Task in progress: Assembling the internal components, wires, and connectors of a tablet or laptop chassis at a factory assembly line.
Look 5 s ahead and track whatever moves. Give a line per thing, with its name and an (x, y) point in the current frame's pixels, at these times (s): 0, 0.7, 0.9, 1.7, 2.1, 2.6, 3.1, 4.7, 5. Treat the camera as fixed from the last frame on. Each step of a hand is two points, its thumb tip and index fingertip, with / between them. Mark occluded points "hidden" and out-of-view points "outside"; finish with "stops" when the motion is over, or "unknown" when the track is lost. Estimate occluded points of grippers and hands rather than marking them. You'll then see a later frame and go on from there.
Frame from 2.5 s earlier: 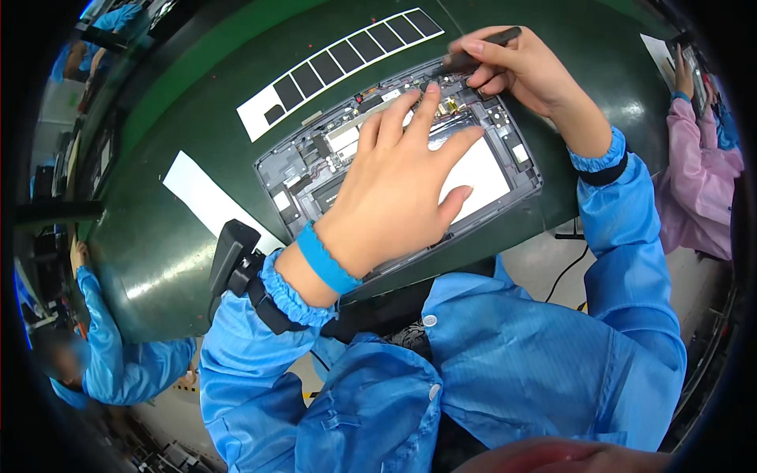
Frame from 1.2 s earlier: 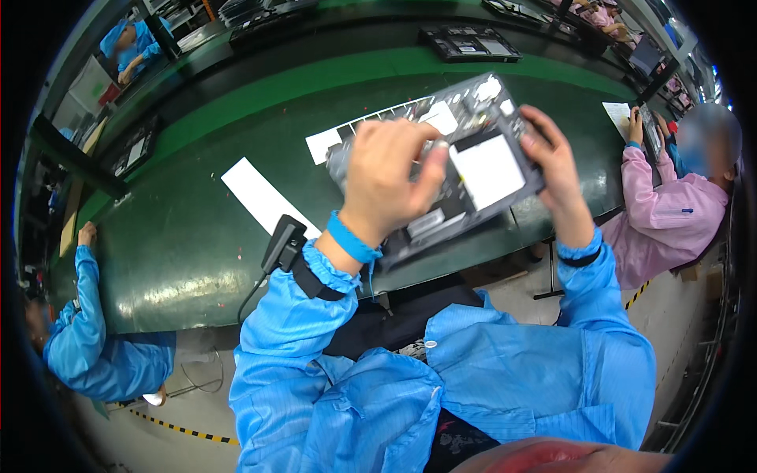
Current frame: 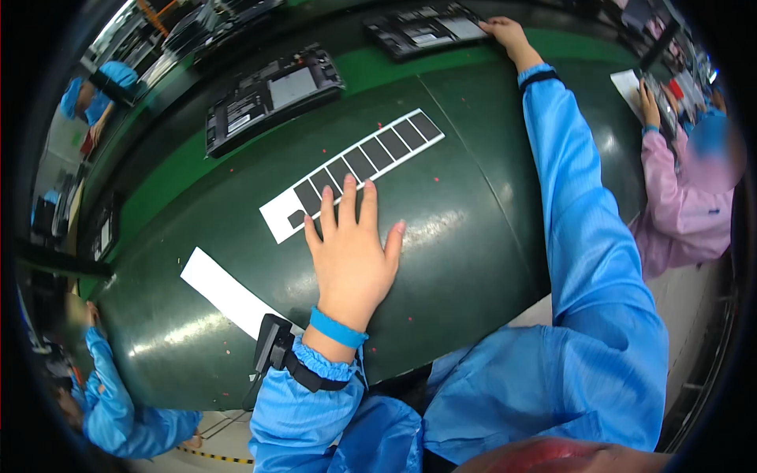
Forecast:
open tablet chassis: (427, 30) (479, 51) (446, 220) (423, 267) stops
black tweezers: hidden hidden hidden (338, 139) (338, 152) (333, 163) (346, 135) (438, 163) (442, 156)
left hand: (395, 226)/(365, 186) (342, 143)/(324, 130) (364, 261)/(361, 263) (318, 219)/(309, 193) (335, 230)/(314, 195) unknown
right hand: (477, 23)/(486, 21) (565, 60)/(559, 50) (554, 166)/(545, 142) (315, 147)/(326, 152) (321, 161)/(326, 155) (321, 166)/(323, 157) (331, 135)/(329, 134) (435, 153)/(431, 158) (432, 159)/(428, 162)

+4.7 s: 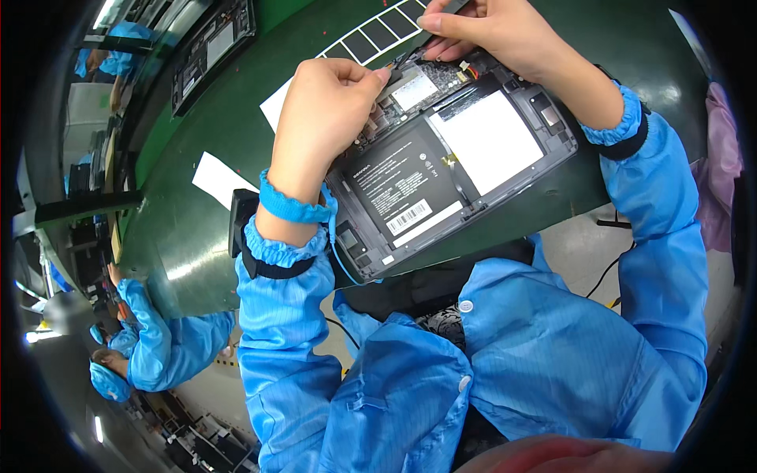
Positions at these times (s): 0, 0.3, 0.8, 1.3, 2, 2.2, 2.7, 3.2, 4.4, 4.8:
black tweezers: (435, 33) (439, 25) (440, 28) (439, 28) outside (423, 21) (302, 193) (308, 194) (399, 75) (401, 71)
left hand: (386, 71)/(374, 96) (398, 72)/(378, 93) (399, 69)/(379, 91) (404, 74)/(365, 102) (300, 229)/(274, 214) (307, 240)/(275, 230) (320, 235)/(298, 222) (317, 240)/(299, 227) (409, 222)/(416, 174) (404, 214)/(385, 150)
right hand: (428, 22)/(428, 29) (425, 28)/(424, 33) (426, 30)/(425, 35) (428, 27)/(428, 34) outside (405, 18)/(393, 21) (290, 211)/(299, 189) (299, 209)/(295, 197) (387, 69)/(385, 68) (387, 67)/(385, 65)

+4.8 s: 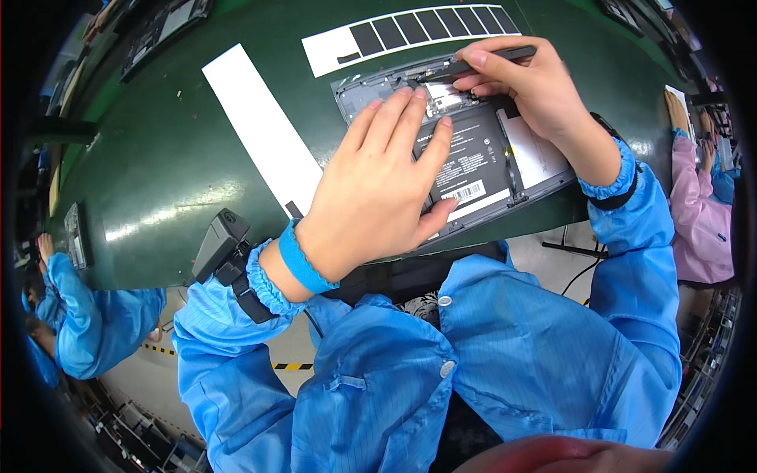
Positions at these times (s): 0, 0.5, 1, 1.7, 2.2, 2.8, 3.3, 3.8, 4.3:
black tweezers: (478, 64) (464, 55) (316, 146) (544, 37) (552, 49) (547, 60) (549, 59) (546, 57) (577, 36)
left hand: (438, 195)/(445, 126) (373, 177)/(351, 122) (322, 196)/(274, 156) (452, 134)/(461, 78) (524, 162)/(545, 132) (526, 162)/(544, 136) (524, 161)/(543, 135) (521, 165)/(537, 110) (504, 141)/(505, 69)
right hand: (473, 55)/(458, 52) (456, 48)/(439, 48) (301, 160)/(310, 149) (541, 32)/(526, 28) (558, 43)/(539, 40) (551, 52)/(537, 49) (554, 52)/(540, 49) (548, 48)/(534, 43) (570, 24)/(550, 18)

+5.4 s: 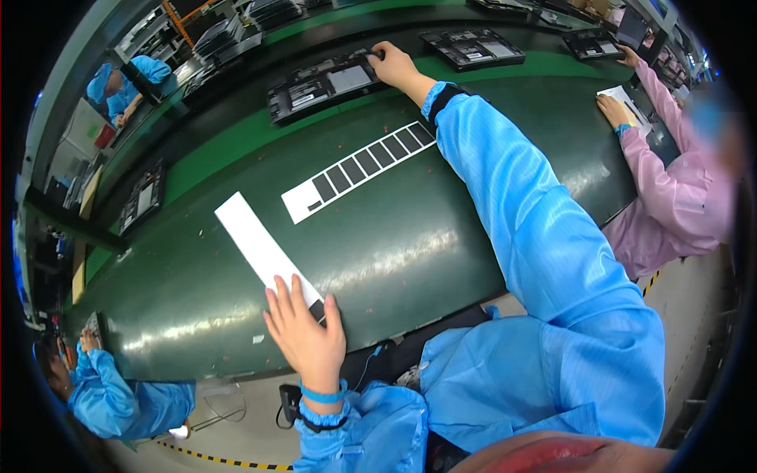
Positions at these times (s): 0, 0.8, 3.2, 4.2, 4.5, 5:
open tablet chassis: (325, 86) (251, 130) stops
open tablet chassis: (473, 48) (468, 35) (397, 243) (406, 259) stops
black tweezers: hidden hidden hidden (347, 171) (347, 167) (433, 159)
right hand: (369, 58)/(373, 49) (481, 49)/(485, 36) (475, 214)/(474, 175) (335, 173)/(339, 172) (334, 171)/(335, 172) (423, 154)/(420, 155)

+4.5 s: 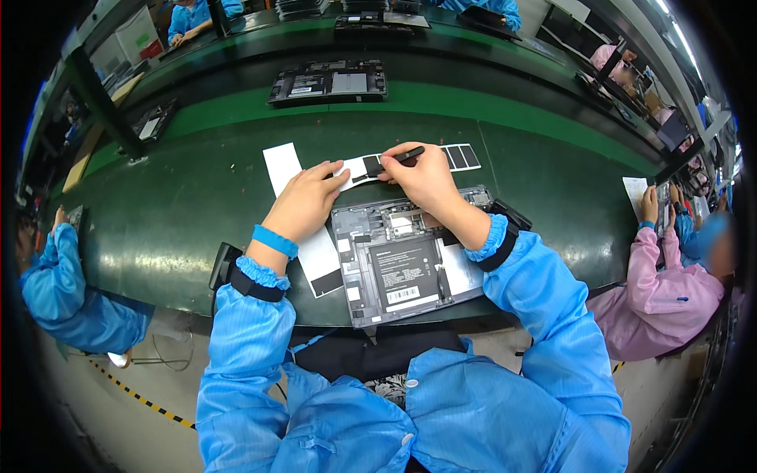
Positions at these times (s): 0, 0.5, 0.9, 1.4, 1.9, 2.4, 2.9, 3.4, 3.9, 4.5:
black tweezers: (396, 161) (474, 180) (463, 186) (464, 186) (465, 186) (464, 188) (476, 178) (467, 175) (329, 230) (338, 222)
left hand: (336, 190)/(347, 175) (363, 172)/(361, 174) (408, 208)/(399, 206) (412, 206)/(396, 212) (417, 202)/(397, 209) (419, 205)/(397, 210) (418, 202)/(392, 209) (307, 269)/(298, 247) (307, 281)/(302, 255) (312, 278)/(305, 253)
right hand: (385, 160)/(383, 161) (468, 173)/(464, 173) (461, 178)/(456, 180) (456, 181)/(452, 180) (456, 183)/(454, 183) (454, 184)/(452, 185) (460, 178)/(456, 179) (466, 167)/(459, 166) (316, 237)/(322, 228) (325, 224)/(331, 220)

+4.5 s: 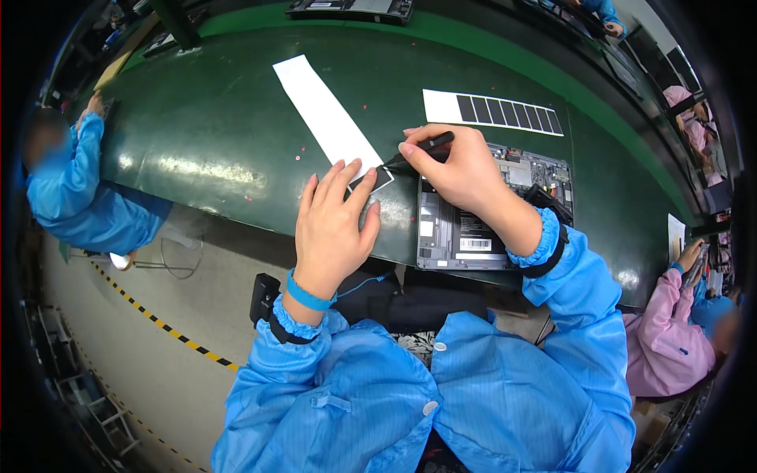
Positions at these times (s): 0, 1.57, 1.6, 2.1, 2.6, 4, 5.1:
black tweezers: (420, 149) (517, 155) (515, 156) (514, 156) (517, 152) (532, 165) (573, 175)
left hand: (371, 203)/(371, 174) (457, 235)/(465, 202) (457, 237)/(466, 202) (455, 237)/(467, 200) (479, 232)/(478, 180) (364, 203)/(358, 185) (537, 255)/(548, 234)
right hand: (407, 146)/(410, 144) (519, 148)/(506, 145) (517, 148)/(504, 146) (514, 148)/(502, 145) (516, 143)/(505, 138) (527, 159)/(514, 153) (576, 171)/(565, 169)

